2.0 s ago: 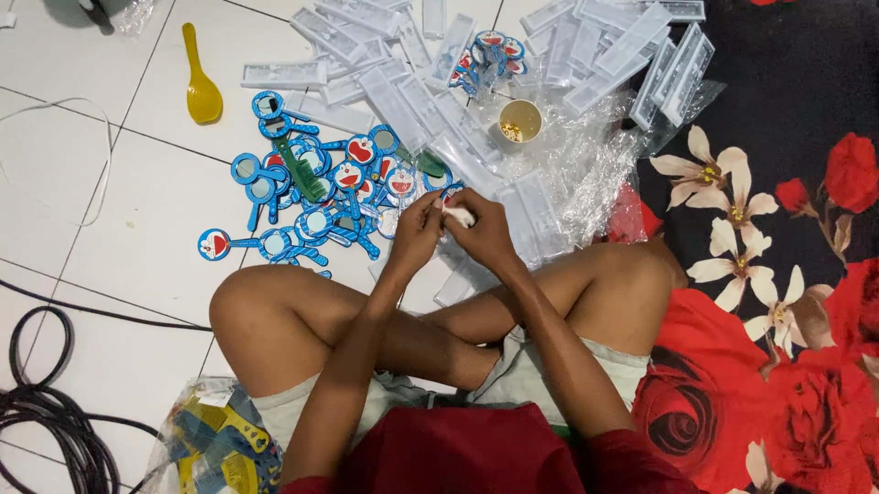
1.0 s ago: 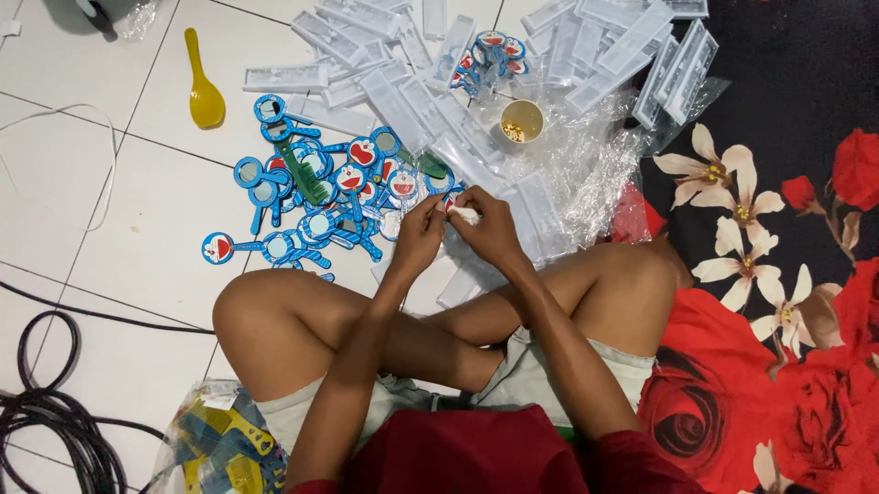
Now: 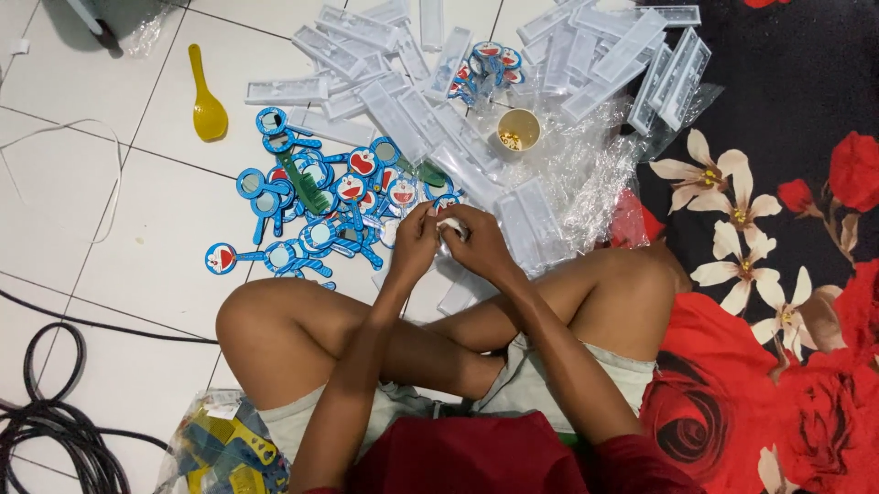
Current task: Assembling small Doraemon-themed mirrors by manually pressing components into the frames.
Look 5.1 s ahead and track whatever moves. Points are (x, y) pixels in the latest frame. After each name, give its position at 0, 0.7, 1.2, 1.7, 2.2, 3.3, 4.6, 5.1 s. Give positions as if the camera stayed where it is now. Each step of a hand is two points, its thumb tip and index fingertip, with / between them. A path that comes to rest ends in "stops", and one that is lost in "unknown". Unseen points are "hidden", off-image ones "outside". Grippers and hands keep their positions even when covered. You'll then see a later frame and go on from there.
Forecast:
blue Doraemon hand mirror: (448, 213) (455, 215) (452, 197) (445, 193) (448, 195) (392, 173) (478, 164) (473, 171)
crumpled white tissue: (452, 225) (469, 208) (457, 210) (476, 205) (466, 203) (645, 224) stops
clear plastic sleeve: (400, 203) (400, 203) (400, 203) (400, 203) (400, 203) (400, 203) (414, 205) (425, 188)
left hand: (427, 210)/(443, 204) (438, 212)/(454, 205) (434, 203)/(445, 190) (430, 204)/(412, 171) (438, 209)/(439, 182) (391, 186)/(392, 178) (422, 199)/(392, 186) (432, 187)/(428, 178)
right hand: (444, 226)/(435, 219) (461, 206)/(462, 202) (447, 211)/(453, 203) (462, 204)/(468, 197) (450, 205)/(454, 192) (558, 204)/(573, 187) (489, 171)/(480, 169) (483, 174)/(490, 176)

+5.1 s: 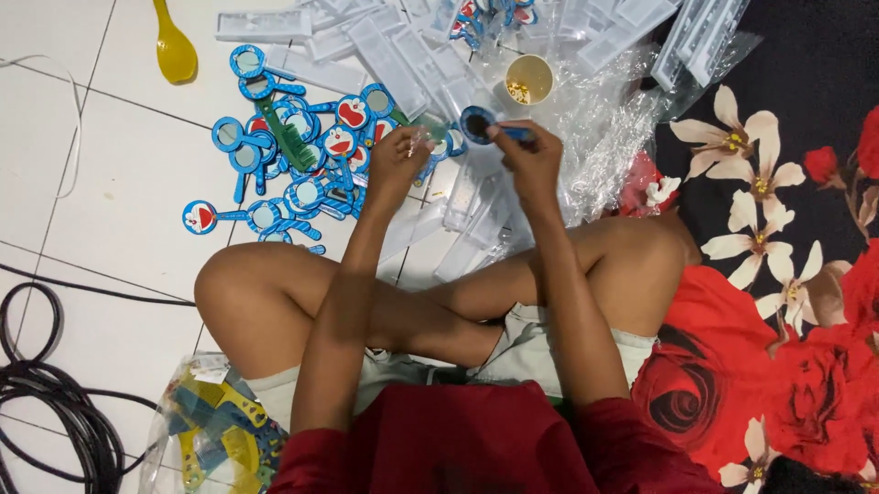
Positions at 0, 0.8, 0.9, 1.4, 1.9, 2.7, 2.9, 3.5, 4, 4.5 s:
blue Doraemon hand mirror: (478, 125) (512, 115) (509, 110) (494, 121) (478, 133) (474, 154) (465, 163) (438, 188) (435, 194) (463, 155)
clear plastic sleeve: (424, 144) (446, 181) (449, 183) (450, 183) (450, 174) (452, 178) (448, 180) (441, 176) (439, 178) (471, 144)
left hand: (431, 142)/(428, 132) (459, 158)/(459, 165) (461, 160)/(463, 165) (464, 162)/(465, 168) (463, 153)/(465, 150) (463, 151)/(466, 154) (467, 156)/(468, 156) (456, 145)/(459, 143) (456, 144)/(457, 142) (459, 152)/(459, 150)
right hand: (489, 128)/(497, 131) (538, 109)/(536, 97) (532, 112)/(532, 104) (516, 121)/(516, 115) (500, 129)/(499, 121) (487, 142)/(486, 138) (480, 150)/(482, 141) (470, 141)/(469, 138) (452, 159)/(459, 151) (512, 119)/(514, 120)

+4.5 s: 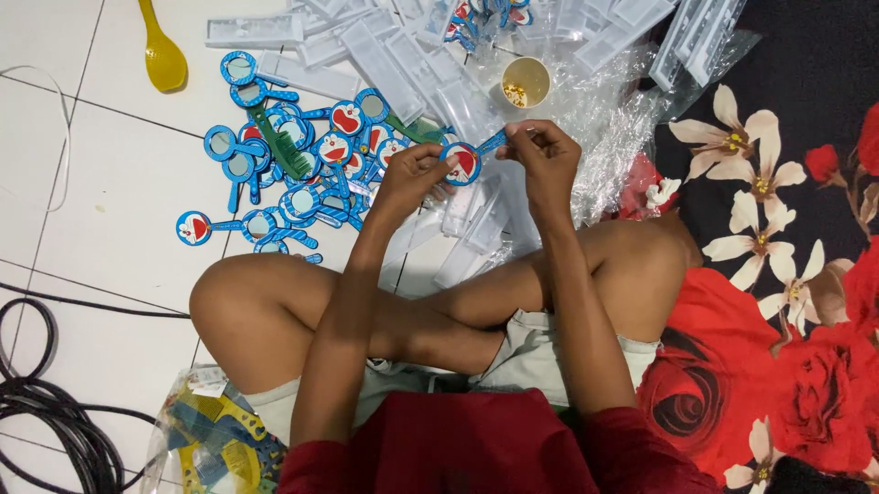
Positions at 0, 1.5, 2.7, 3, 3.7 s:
blue Doraemon hand mirror: (460, 163) (434, 158) (452, 201) (453, 190) (469, 207)
clear plastic sleeve: (468, 158) (455, 150) (462, 182) (458, 173) (465, 183)
right hand: (509, 126)/(511, 127) (491, 134)/(492, 130) (499, 136)/(518, 106) (473, 156)/(469, 157) (477, 147)/(474, 145)

